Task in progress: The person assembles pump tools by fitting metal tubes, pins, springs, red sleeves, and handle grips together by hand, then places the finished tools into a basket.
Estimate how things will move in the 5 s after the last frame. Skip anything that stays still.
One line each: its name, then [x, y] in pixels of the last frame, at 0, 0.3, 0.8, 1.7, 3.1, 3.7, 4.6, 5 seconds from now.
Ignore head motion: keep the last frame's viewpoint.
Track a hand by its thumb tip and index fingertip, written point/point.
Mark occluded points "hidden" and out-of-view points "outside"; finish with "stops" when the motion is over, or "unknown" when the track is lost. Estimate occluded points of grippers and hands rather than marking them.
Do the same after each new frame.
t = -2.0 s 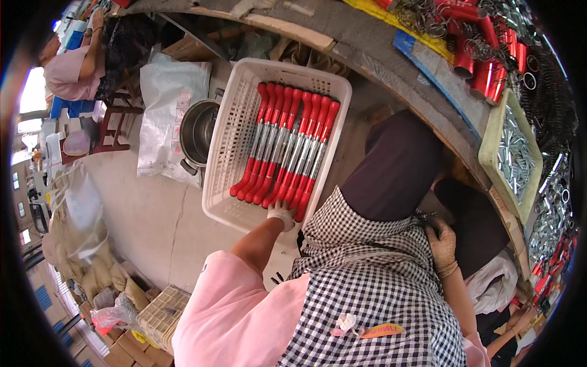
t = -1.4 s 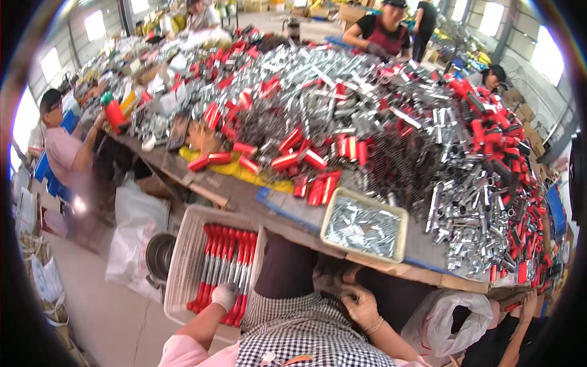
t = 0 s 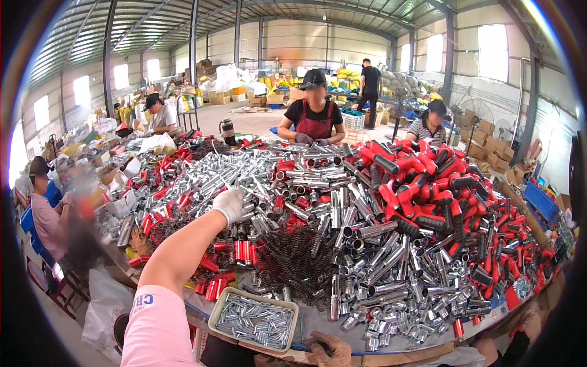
narrow chrome tube: hidden hidden [268, 231] [253, 339] [280, 366] [339, 329] [305, 351] [315, 349]
left hand: [242, 204]/[239, 199] [241, 208]/[242, 208] [252, 263]/[254, 259] [269, 342]/[269, 332] outside/[292, 363] [327, 339]/[332, 333] [242, 245]/[233, 235] [245, 239]/[233, 233]
right hand: [315, 343]/[314, 334] [316, 343]/[317, 334] [320, 338]/[318, 330] [268, 363]/[280, 343] outside/[286, 350] [334, 361]/[362, 341] outside/[310, 357] [317, 366]/[320, 356]

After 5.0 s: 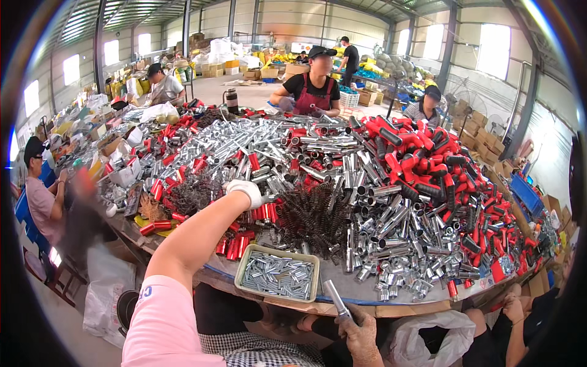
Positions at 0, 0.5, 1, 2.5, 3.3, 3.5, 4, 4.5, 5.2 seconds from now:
narrow chrome tube: [337, 300] [329, 301] [333, 299] [351, 321] [338, 317] [325, 323] [308, 332] [331, 329] [318, 338]
silver metal plunger rod: hidden hidden [307, 276] [335, 310] [317, 304] hidden hidden hidden hidden
wide chrome tube: hidden hidden hidden hidden [300, 294] [287, 308] [291, 322] [310, 316] [307, 331]
left hand: [261, 200]/[248, 194] [240, 162]/[246, 150] [295, 274]/[297, 255] [340, 259]/[343, 253] [278, 294]/[293, 279] [263, 304]/[278, 292] [291, 311]/[288, 313] [296, 266]/[302, 263] [296, 334]/[293, 331]
right hand: [341, 317]/[340, 308] [334, 318]/[334, 308] [337, 312]/[340, 299] [345, 328]/[348, 316] [339, 325]/[341, 313] [325, 331]/[327, 317] [291, 338]/[295, 320] [317, 332]/[323, 320] [305, 342]/[312, 327]

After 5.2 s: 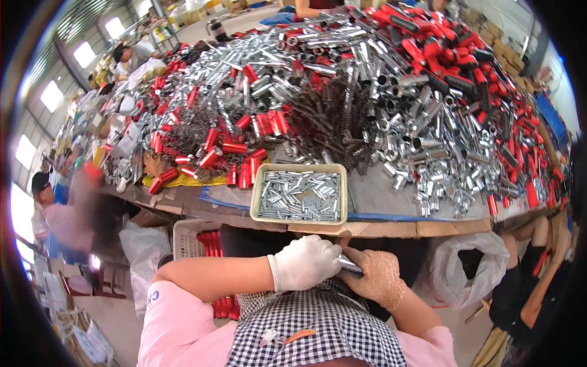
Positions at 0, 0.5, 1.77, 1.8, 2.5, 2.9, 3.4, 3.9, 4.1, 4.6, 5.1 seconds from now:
narrow chrome tube: [354, 269] [345, 272] [361, 290] [362, 291] [401, 245] [367, 275] [329, 277] [305, 271] [298, 264] stops
wide chrome tube: [341, 261] [328, 265] [336, 279] [338, 278] [390, 220] [345, 263] [304, 275] [282, 268] [273, 259] [272, 250] [267, 246]
red metal sleeve: [156, 185] [156, 185] [156, 185] [156, 185] [156, 185] [156, 185] [156, 185] [156, 185] [156, 185] [165, 189] [176, 193]
left hand: [329, 268]/[326, 263] [322, 274]/[314, 261] [313, 276]/[319, 268] [314, 279]/[321, 270] [324, 259]/[322, 243] [328, 278]/[331, 257] [303, 283]/[297, 275] [282, 276]/[274, 266] [273, 269]/[266, 258] [175, 182]/[157, 166] [182, 195]/[174, 187]
right hand: [340, 275]/[347, 255] [332, 280]/[335, 257] [351, 287]/[337, 269] [352, 287]/[337, 270] [403, 252]/[416, 226] [364, 280]/[358, 255] [319, 280]/[317, 263] [305, 279]/[287, 255] [297, 268]/[277, 245] [302, 274]/[290, 250] [293, 277]/[286, 248]

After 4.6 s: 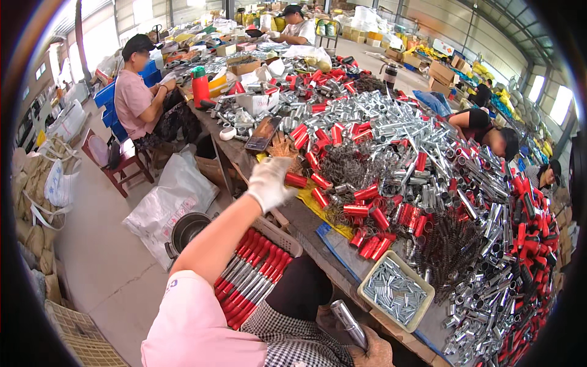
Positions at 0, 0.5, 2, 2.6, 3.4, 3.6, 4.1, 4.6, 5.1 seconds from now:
narrow chrome tube: [360, 339] [359, 338] [363, 356] [337, 357] hidden hidden hidden hidden [319, 293]
wide chrome tube: [344, 316] [345, 312] [381, 335] [354, 348] hidden hidden hidden hidden hidden
red metal sleeve: [283, 191] [294, 205] [402, 308] [380, 332] [382, 339] [388, 337] [394, 330] [378, 331] [364, 327]
dark coil spring: hidden hidden hidden hidden [401, 346] [415, 344] [416, 332] [403, 335] [386, 339]
red and black handle grip: hidden hidden hidden hidden hidden hidden [523, 247] [532, 277] [419, 358]
left hand: [293, 190]/[286, 160] [298, 211]/[298, 199] [389, 323]/[394, 325] [371, 343]/[369, 344] [369, 347]/[371, 335] [377, 342]/[378, 331] [382, 338]/[386, 325] [368, 339]/[369, 327] [351, 328]/[352, 317]
right hand: [353, 347]/[361, 326] [348, 347]/[358, 322] [379, 349]/[352, 340] [441, 300]/[448, 297] [398, 351]/[407, 330] [408, 351]/[421, 321] [524, 236]/[529, 231] [530, 287]/[527, 277] [412, 366]/[420, 344]

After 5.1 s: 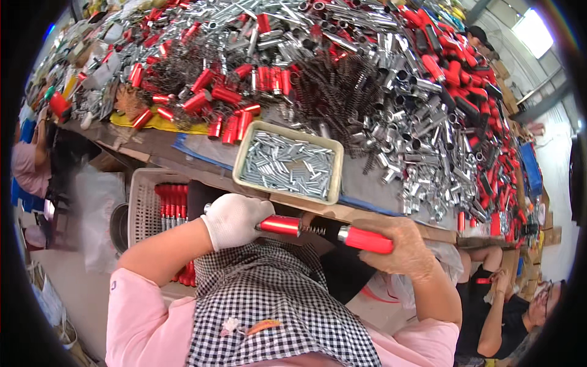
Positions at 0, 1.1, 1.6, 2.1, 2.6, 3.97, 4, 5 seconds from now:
narrow chrome tube: [210, 209] [211, 158] [246, 77] [247, 76] [211, 250] [234, 171] [232, 170] [205, 128]
red metal sleeve: [280, 225] [297, 218] [302, 203] [316, 212] [300, 250] [303, 228] [306, 226] [267, 206]
red and black handle grip: [369, 240] [337, 244] [322, 274] [335, 293] [372, 233] [331, 259] [334, 256] [294, 257]
left hand: [269, 231]/[263, 219] [271, 199]/[263, 196] [284, 165]/[284, 153] [313, 152]/[299, 154] [274, 283]/[263, 269] [275, 220]/[271, 212] [279, 209]/[274, 203] [247, 181]/[244, 173]
right hand: [365, 253]/[359, 222] [320, 257]/[308, 230] [349, 237]/[293, 225] [368, 245]/[303, 252] [348, 268]/[332, 252] [326, 253]/[319, 239] [325, 254]/[316, 242] [312, 258]/[274, 226]

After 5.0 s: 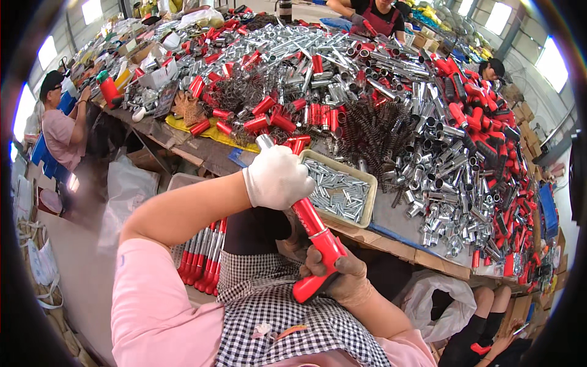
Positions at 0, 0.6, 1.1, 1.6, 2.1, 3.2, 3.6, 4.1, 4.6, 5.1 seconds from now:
narrow chrome tube: [266, 143] [258, 152] [291, 223] [286, 230] [338, 255] [331, 258] [320, 262] [312, 257] [316, 257] [308, 256]
red metal sleeve: [308, 217] [277, 212] hidden hidden hidden hidden hidden hidden hidden hidden
red and black handle grip: [325, 263] [290, 253] [241, 259] [249, 259] hidden hidden [244, 248] [239, 250] stops
short chrome connector: hidden hidden hidden [329, 191] [352, 255] [348, 261] [340, 262] [329, 259] [334, 254] [331, 255]
left hand: [292, 195]/[290, 188] [244, 156]/[272, 163] [288, 229]/[290, 235] [290, 233]/[300, 229] [335, 267]/[340, 246] [329, 274]/[331, 259] [326, 276]/[323, 265] [317, 276]/[309, 266] [325, 270]/[315, 260] [315, 273]/[308, 263]
right hand: [343, 261]/[311, 235] [285, 273]/[286, 218] [325, 148]/[329, 148] [314, 196]/[311, 190] [330, 287]/[354, 223] [353, 268]/[346, 248] [324, 276]/[348, 261] [334, 266]/[327, 251] [325, 266]/[331, 240] [339, 255]/[338, 220]

